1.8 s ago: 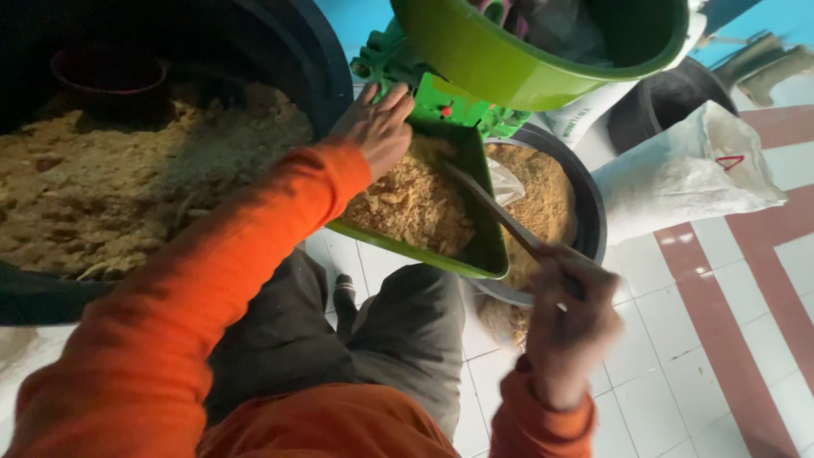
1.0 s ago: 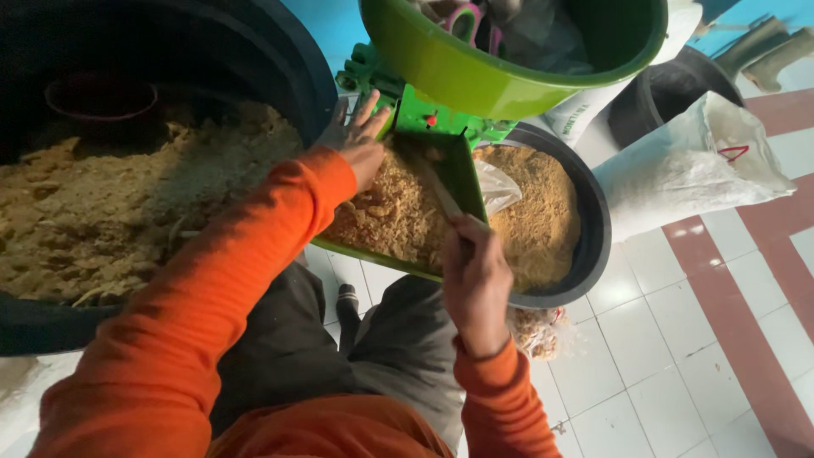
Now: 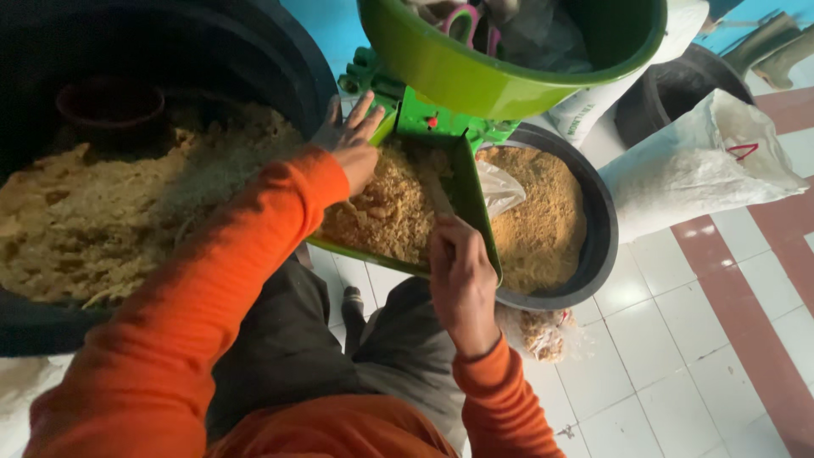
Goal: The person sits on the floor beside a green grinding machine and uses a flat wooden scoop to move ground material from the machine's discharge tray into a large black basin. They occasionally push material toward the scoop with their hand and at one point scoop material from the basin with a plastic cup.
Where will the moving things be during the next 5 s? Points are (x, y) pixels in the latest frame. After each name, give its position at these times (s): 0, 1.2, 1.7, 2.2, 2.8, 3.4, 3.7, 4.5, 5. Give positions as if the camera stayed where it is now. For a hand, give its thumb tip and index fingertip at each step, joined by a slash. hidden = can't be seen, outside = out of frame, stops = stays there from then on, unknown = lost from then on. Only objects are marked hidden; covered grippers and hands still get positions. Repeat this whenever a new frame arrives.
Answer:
flat wooden scoop: (441, 204) (464, 210) (492, 232) (494, 227) (448, 217) (468, 216) (446, 210) (450, 205) (503, 230)
left hand: (366, 164)/(364, 156) (385, 164)/(379, 165) (381, 193)/(384, 187) (363, 207)/(361, 204) (369, 195)/(367, 198) (384, 151)/(380, 155) (366, 192)/(365, 192) (358, 201)/(355, 201) (415, 220)/(422, 210)
right hand: (447, 245)/(458, 238) (484, 255)/(495, 252) (510, 271)/(522, 269) (533, 271)/(549, 268) (458, 248)/(469, 241) (494, 256)/(505, 252) (454, 244)/(461, 237) (451, 246)/(462, 237) (540, 273)/(554, 267)

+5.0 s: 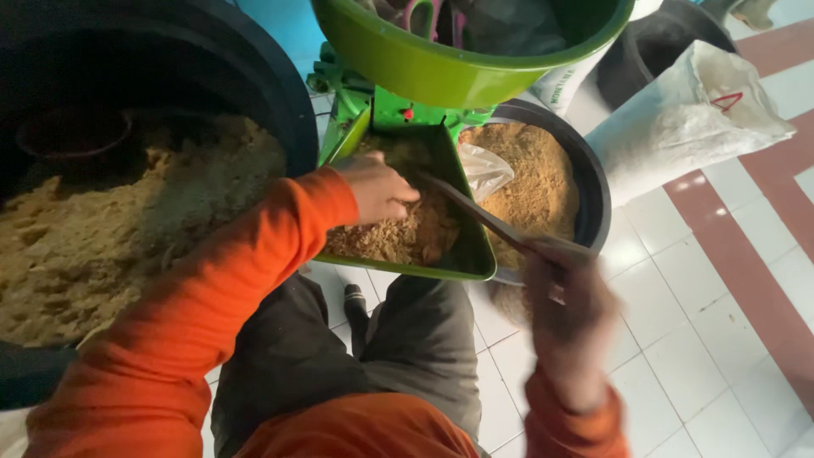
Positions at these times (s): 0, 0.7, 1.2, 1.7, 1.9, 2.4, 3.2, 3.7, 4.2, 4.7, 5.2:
flat wooden scoop: (485, 219) (451, 202) (472, 219) (451, 205) (436, 202) (439, 199) (462, 207) (429, 205) (429, 202) (471, 218) (433, 195)
left hand: (400, 215)/(406, 203) (379, 183)/(378, 182) (376, 152)/(375, 152) (368, 147)/(366, 150) (354, 160)/(351, 165) (334, 203)/(330, 206) (364, 169)/(360, 173) (336, 178)/(338, 181) (349, 163)/(349, 167) (377, 146)/(368, 153) (350, 185)/(348, 184)
right hand: (527, 258)/(539, 251) (463, 241)/(474, 230) (484, 245)/(495, 238) (465, 243)/(475, 236) (454, 237)/(467, 230) (452, 235)/(455, 224) (481, 250)/(473, 220) (446, 237)/(452, 228) (437, 237)/(435, 218) (492, 262)/(493, 252) (443, 224)/(437, 201)

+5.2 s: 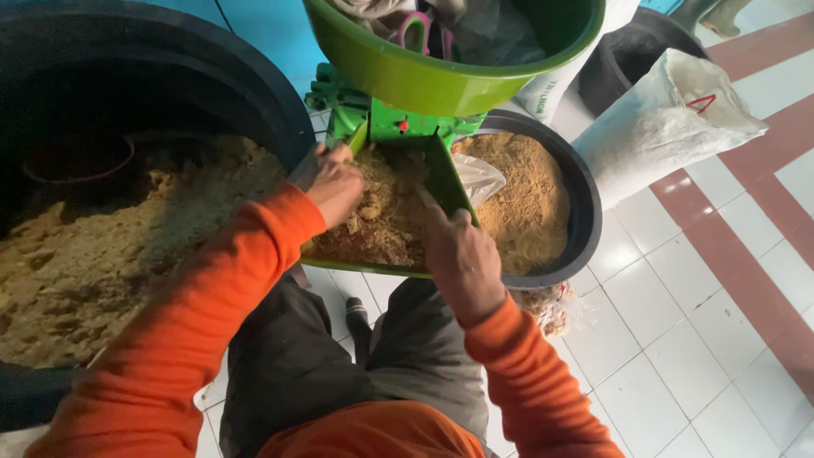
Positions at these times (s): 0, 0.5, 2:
left hand: (349, 198)/(347, 197) (354, 207)/(347, 208) (362, 213)/(362, 215)
right hand: (441, 229)/(434, 208) (456, 221)/(451, 210) (457, 233)/(456, 226)

